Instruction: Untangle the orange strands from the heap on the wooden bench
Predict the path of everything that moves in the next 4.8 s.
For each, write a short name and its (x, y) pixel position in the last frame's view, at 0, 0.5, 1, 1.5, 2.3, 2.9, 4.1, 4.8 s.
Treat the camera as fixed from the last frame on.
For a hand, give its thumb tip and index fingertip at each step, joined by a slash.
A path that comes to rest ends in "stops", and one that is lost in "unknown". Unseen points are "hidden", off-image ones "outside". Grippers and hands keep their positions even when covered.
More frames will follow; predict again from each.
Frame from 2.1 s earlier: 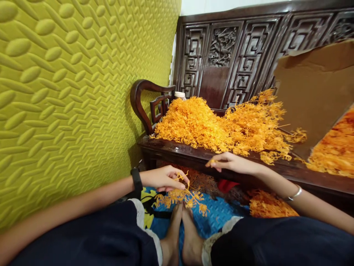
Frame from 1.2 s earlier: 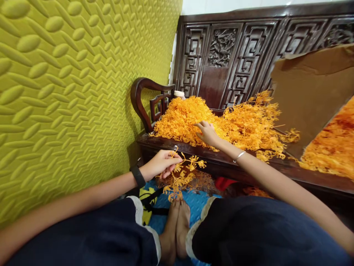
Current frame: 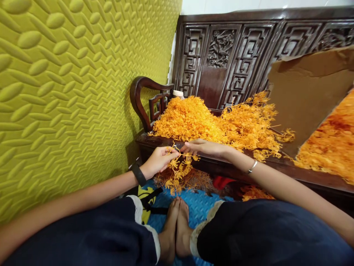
branched orange plastic sprig: (179, 169) (181, 189) (174, 201) (179, 197) (183, 195) (185, 197) (179, 168) (176, 192)
left hand: (180, 154)/(178, 157) (190, 181)/(190, 179) (185, 193)/(184, 194) (191, 195)/(189, 196) (197, 186)/(194, 195) (204, 184)/(200, 196) (179, 150)/(180, 155) (189, 180)/(186, 189)
right hand: (185, 145)/(181, 154) (195, 178)/(191, 179) (205, 167)/(203, 171) (193, 206)/(189, 203) (214, 186)/(222, 187) (217, 182)/(226, 184) (199, 132)/(189, 140) (207, 179)/(211, 195)

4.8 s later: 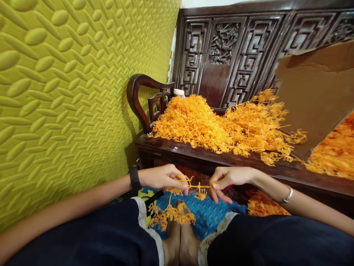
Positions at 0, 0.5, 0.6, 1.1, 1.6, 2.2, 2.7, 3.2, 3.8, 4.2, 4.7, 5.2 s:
branched orange plastic sprig: (177, 202) (179, 210) (179, 210) (179, 209) (171, 183) (169, 173) (171, 173) (174, 197) (180, 202) (177, 201) (180, 177) (180, 175)
left hand: (192, 190)/(189, 199) (194, 192)/(190, 204) (194, 193)/(190, 205) (195, 191)/(190, 202) (177, 164)/(175, 174) (174, 154)/(175, 161) (176, 149)/(176, 156) (189, 179)/(186, 187) (199, 192)/(195, 202) (189, 182)/(185, 190) (182, 156)/(182, 164) (178, 146)/(180, 153)
right hand: (212, 187)/(217, 206) (219, 192)/(227, 213) (220, 192)/(227, 213) (218, 188)/(223, 208) (225, 165)/(217, 168) (204, 129)/(196, 122) (183, 148)/(180, 157) (207, 181)/(207, 188) (224, 192)/(225, 202) (232, 190)/(235, 199) (209, 144)/(204, 140) (200, 135)/(192, 130)

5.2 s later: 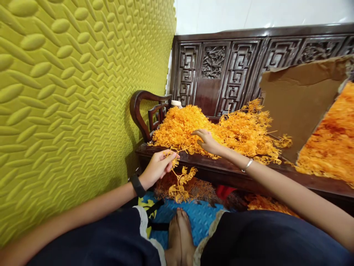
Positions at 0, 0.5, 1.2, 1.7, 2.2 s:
branched orange plastic sprig: (180, 180) (180, 182) (181, 201) (186, 205) (185, 226)
left hand: (177, 153)/(179, 159) (183, 156)/(185, 159) (184, 169)/(184, 169) (193, 199)/(186, 201) (199, 213)/(189, 214)
right hand: (197, 142)/(189, 138) (174, 165)/(172, 169) (186, 169)/(189, 170) (198, 195)/(198, 202) (205, 205)/(211, 206)

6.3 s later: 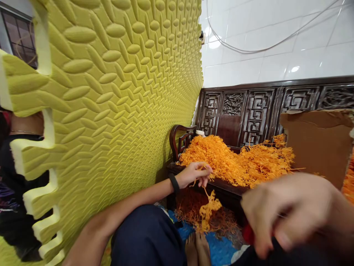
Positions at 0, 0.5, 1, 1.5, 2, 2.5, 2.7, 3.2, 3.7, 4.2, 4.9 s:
branched orange plastic sprig: (209, 203) (212, 197) (207, 217) (217, 196) (212, 186) (207, 199) (202, 199) (204, 205) (197, 204) (197, 199) (202, 191)
small orange plastic floret: hidden hidden hidden hidden hidden hidden hidden hidden (214, 191) (223, 176) hidden
left hand: (214, 172)/(211, 175) (207, 157)/(213, 163) (227, 203)/(213, 207) (205, 158)/(208, 167) (198, 156)/(203, 164) (194, 154)/(196, 163) (195, 155)/(197, 165) (214, 194)/(211, 184) (209, 199)/(202, 198) (208, 189)/(203, 192) (203, 174)/(197, 179)
right hand: (264, 218)/(250, 223) (210, 174)/(205, 173) (231, 211)/(239, 219) (235, 159)/(231, 156) (228, 155)/(226, 152) (205, 184)/(199, 186) (212, 197)/(206, 196) (206, 183)/(206, 185) (212, 186)/(214, 190) (223, 174)/(223, 177) (212, 158)/(209, 166)

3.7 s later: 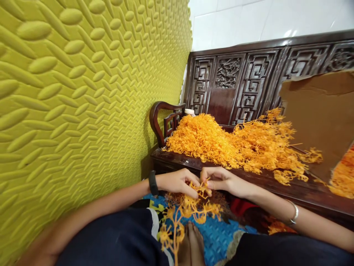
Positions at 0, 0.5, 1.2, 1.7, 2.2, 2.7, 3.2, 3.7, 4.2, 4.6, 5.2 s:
branched orange plastic sprig: (185, 211) (185, 205) (191, 188) (185, 190) (189, 193) (188, 210) (171, 208) (191, 185) (194, 187) (185, 204) (178, 214)
small orange plastic floret: (207, 189) (219, 166) hidden hidden hidden hidden hidden hidden hidden hidden hidden
small orange plastic floret: hidden hidden hidden hidden hidden (216, 201) (231, 183) hidden hidden hidden hidden
left hand: (201, 200)/(191, 199) (200, 190)/(193, 192) (193, 165)/(185, 172) (197, 178)/(189, 178) (198, 181)/(193, 183) (201, 201)/(191, 201) (196, 198)/(185, 200) (196, 169)/(193, 169) (200, 170)/(199, 170) (198, 188)/(195, 191) (205, 208)/(188, 209)
right hand: (205, 185)/(207, 186) (218, 163)/(217, 165) (204, 143)/(199, 152) (203, 175)/(201, 174) (203, 173)/(204, 173) (213, 195)/(218, 198) (228, 180)/(233, 186) (226, 140)/(223, 137) (220, 140)/(215, 137) (198, 175)/(196, 176) (227, 204)/(235, 217)

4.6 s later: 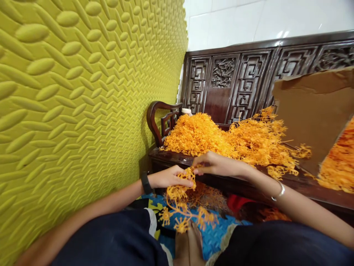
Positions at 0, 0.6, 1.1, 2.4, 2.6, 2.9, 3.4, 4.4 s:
branched orange plastic sprig: (183, 201) (176, 210) (181, 216) (169, 207) (167, 211) (170, 210) (186, 192) (186, 202)
left hand: (195, 185)/(192, 189) (202, 204)/(186, 205) (215, 214)/(193, 214) (193, 192)/(182, 200) (191, 197)/(178, 201) (191, 199)/(172, 199) (188, 167)/(184, 176) (197, 184)/(191, 187)
right hand: (196, 172)/(194, 173) (223, 199)/(231, 211) (236, 206)/(248, 219) (186, 179)/(189, 181) (192, 189)/(197, 191) (204, 194)/(213, 197) (219, 151)/(215, 148) (189, 189)/(201, 186)

